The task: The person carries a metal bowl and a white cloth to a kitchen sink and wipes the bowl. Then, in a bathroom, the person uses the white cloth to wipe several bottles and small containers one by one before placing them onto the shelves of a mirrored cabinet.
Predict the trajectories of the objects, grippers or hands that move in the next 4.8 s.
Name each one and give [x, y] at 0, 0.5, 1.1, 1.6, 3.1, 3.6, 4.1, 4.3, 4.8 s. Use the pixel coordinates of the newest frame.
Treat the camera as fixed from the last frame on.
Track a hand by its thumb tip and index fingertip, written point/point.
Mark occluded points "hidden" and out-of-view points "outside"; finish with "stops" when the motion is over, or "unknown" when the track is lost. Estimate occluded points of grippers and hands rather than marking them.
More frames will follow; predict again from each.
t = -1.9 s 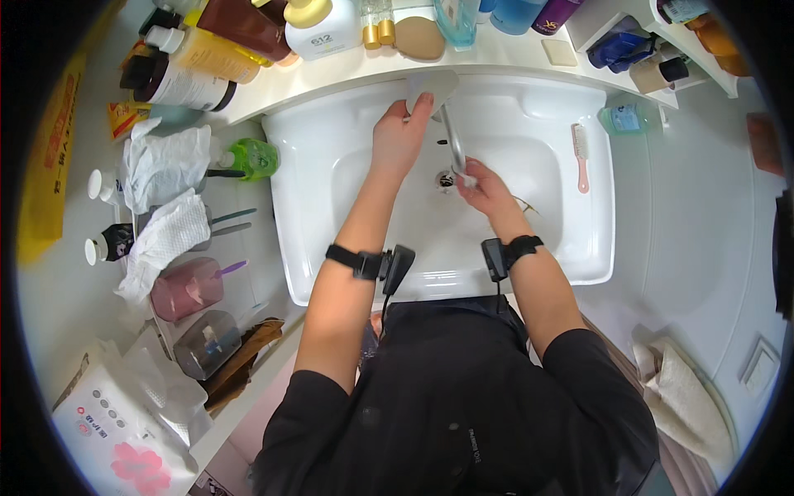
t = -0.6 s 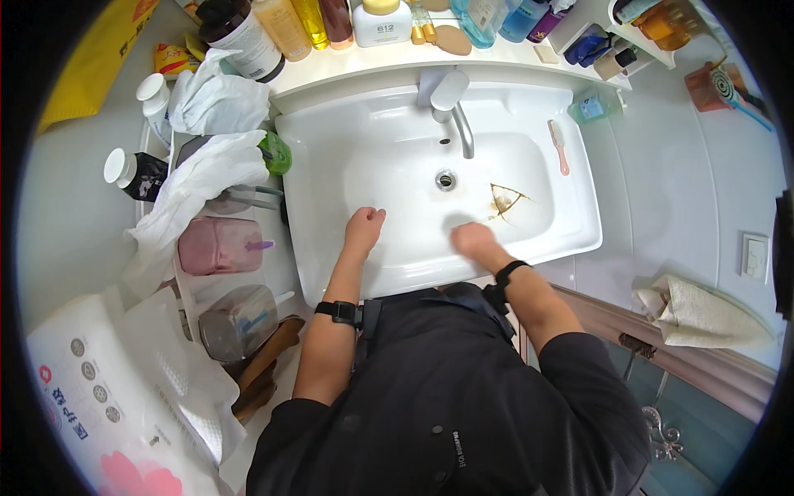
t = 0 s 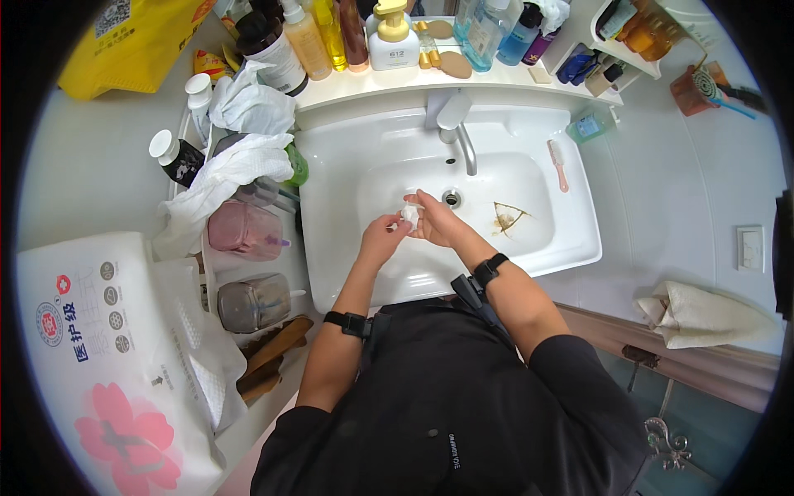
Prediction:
white cloth: [409, 215] [459, 209] [488, 206] [496, 207] [546, 194] [586, 176] [618, 102] [628, 126] [623, 165]
left hand: [405, 224]/[397, 220] [437, 198]/[440, 199] [475, 201]/[468, 194] [475, 179]/[482, 184] [529, 165]/[540, 182] [589, 128]/[592, 148] [622, 119]/[614, 117] [620, 149]/[617, 142] [696, 130]/[700, 109]
right hand: [419, 190]/[403, 202] [468, 211]/[458, 199] [498, 186]/[485, 187] [517, 193]/[505, 195] [548, 176]/[541, 172] [603, 186]/[609, 151] [630, 168]/[621, 158] [614, 127]/[598, 111] [632, 144]/[624, 128]

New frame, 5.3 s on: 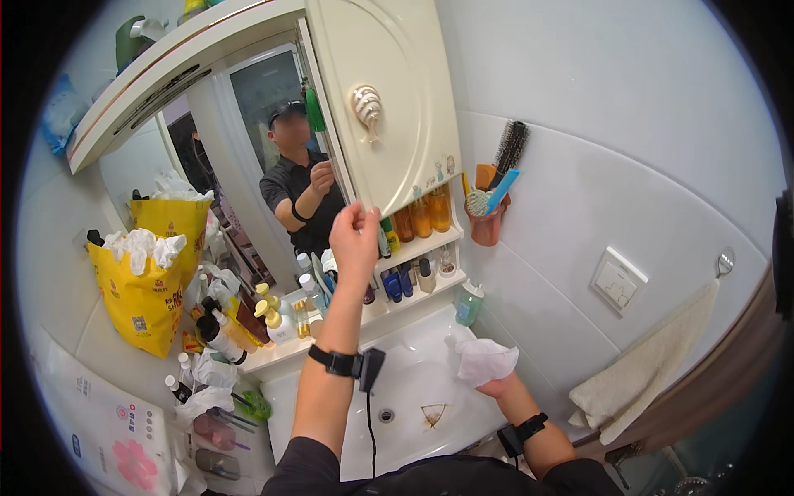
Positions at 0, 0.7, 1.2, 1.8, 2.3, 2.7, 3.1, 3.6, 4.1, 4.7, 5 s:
white cloth: [483, 360] [470, 361] [496, 363] [478, 357] [467, 354] [430, 407] [383, 422] [386, 432] [390, 436] [424, 406] [469, 386]
cream cabinet door: [387, 102] [463, 100] [500, 102] [497, 115] stops
left hand: [373, 210]/[363, 207] [495, 226]/[478, 226] [545, 220]/[530, 212] [438, 250]/[421, 237] [442, 349]/[436, 338] [412, 387]/[409, 378] [376, 399]/[372, 400] [409, 462]/[401, 458] [372, 408]/[388, 419] [416, 402]/[405, 393] [396, 318]/[380, 298]
right hand: [485, 342]/[467, 339] [471, 344]/[460, 344] [492, 350]/[480, 349] [484, 345]/[473, 342] [475, 337]/[460, 332] [439, 383]/[417, 392] [422, 412]/[409, 419] [382, 427]/[370, 424] [391, 403]/[383, 411] [408, 389]/[401, 396] [448, 384]/[446, 380]

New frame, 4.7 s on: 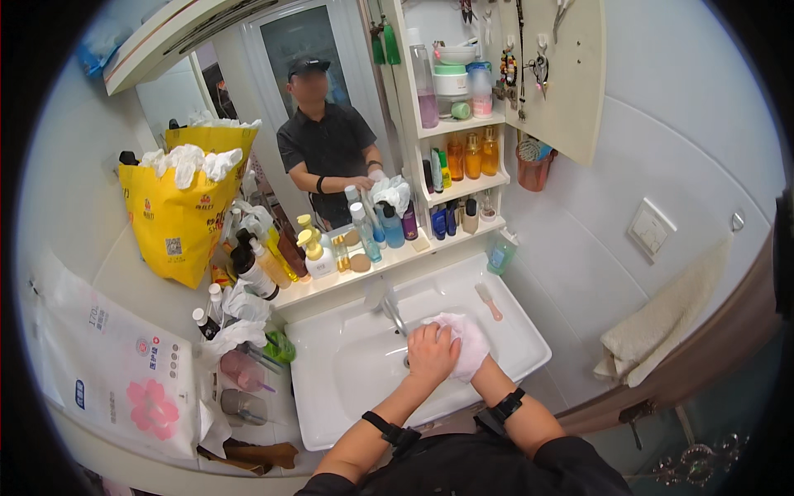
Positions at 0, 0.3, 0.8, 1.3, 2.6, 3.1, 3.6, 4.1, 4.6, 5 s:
white cloth: [464, 343] [510, 324] [526, 314] [533, 309] [498, 285] [513, 282] [529, 272] [506, 268] [511, 278] [479, 287]
clear bottle of pink mouthwash: [423, 82] [423, 82] [415, 66] [405, 69] [476, 316] [479, 316] [488, 305] [476, 295] [483, 281] [463, 271]
left hand: [456, 340]/[446, 330] [449, 249]/[436, 229] [448, 95]/[426, 82] [421, 88]/[394, 80] [468, 330]/[464, 312] [453, 332]/[478, 329] [463, 322]/[467, 310] [473, 331]/[456, 303] [477, 327]/[458, 292] [467, 315]/[436, 288]
right hand: [451, 326]/[444, 331] [491, 321]/[489, 317] [511, 309]/[511, 311] [515, 309]/[514, 307] [492, 261]/[482, 271] [508, 254]/[503, 252] [524, 243]/[515, 243] [506, 249]/[501, 247] [514, 244]/[487, 250] [474, 286]/[467, 275]

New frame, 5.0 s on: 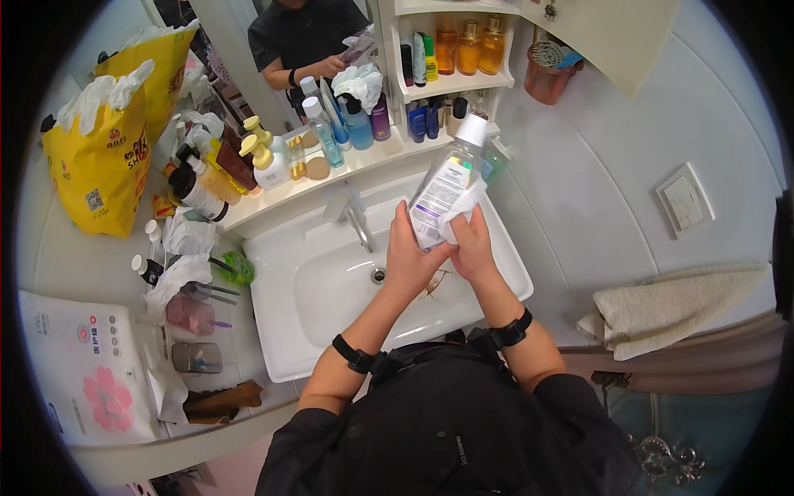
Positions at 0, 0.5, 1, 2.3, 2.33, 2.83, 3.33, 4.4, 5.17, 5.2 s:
white cloth: [465, 208] [447, 230] [427, 237] [513, 279] [514, 279] [514, 279] [505, 272] [502, 246] [495, 250] [496, 251]
clear bottle of pink mouthwash: [447, 186] [418, 231] [394, 222] [483, 234] [483, 234] [483, 235] [474, 207] [471, 213] stops
left hand: [447, 241]/[410, 204] [405, 195]/[406, 174] [381, 174]/[372, 173] [488, 232]/[487, 215] [488, 232]/[489, 216] [486, 238]/[488, 218] [476, 213]/[477, 190] outside outside outside
right hand: [459, 207]/[450, 191] [437, 230]/[423, 223] [425, 255]/[420, 226] [510, 284]/[509, 273] [511, 284]/[510, 274] [512, 282]/[509, 272] [506, 277]/[502, 268] [505, 257]/[496, 241] stops

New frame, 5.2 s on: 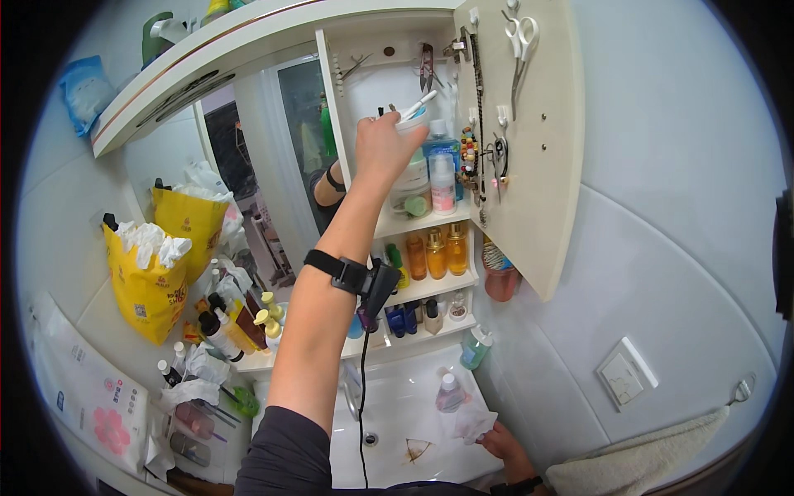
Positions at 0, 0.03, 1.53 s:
white cloth: [473, 424] [473, 425] [377, 460]
small white bowl of toiletry tools: [409, 119] [409, 120] [283, 454]
left hand: [425, 131]/[395, 119] [423, 134]/[394, 119] [297, 459]/[279, 451]
right hand: [478, 433]/[471, 418] [477, 433]/[470, 418] [382, 462]/[377, 451]

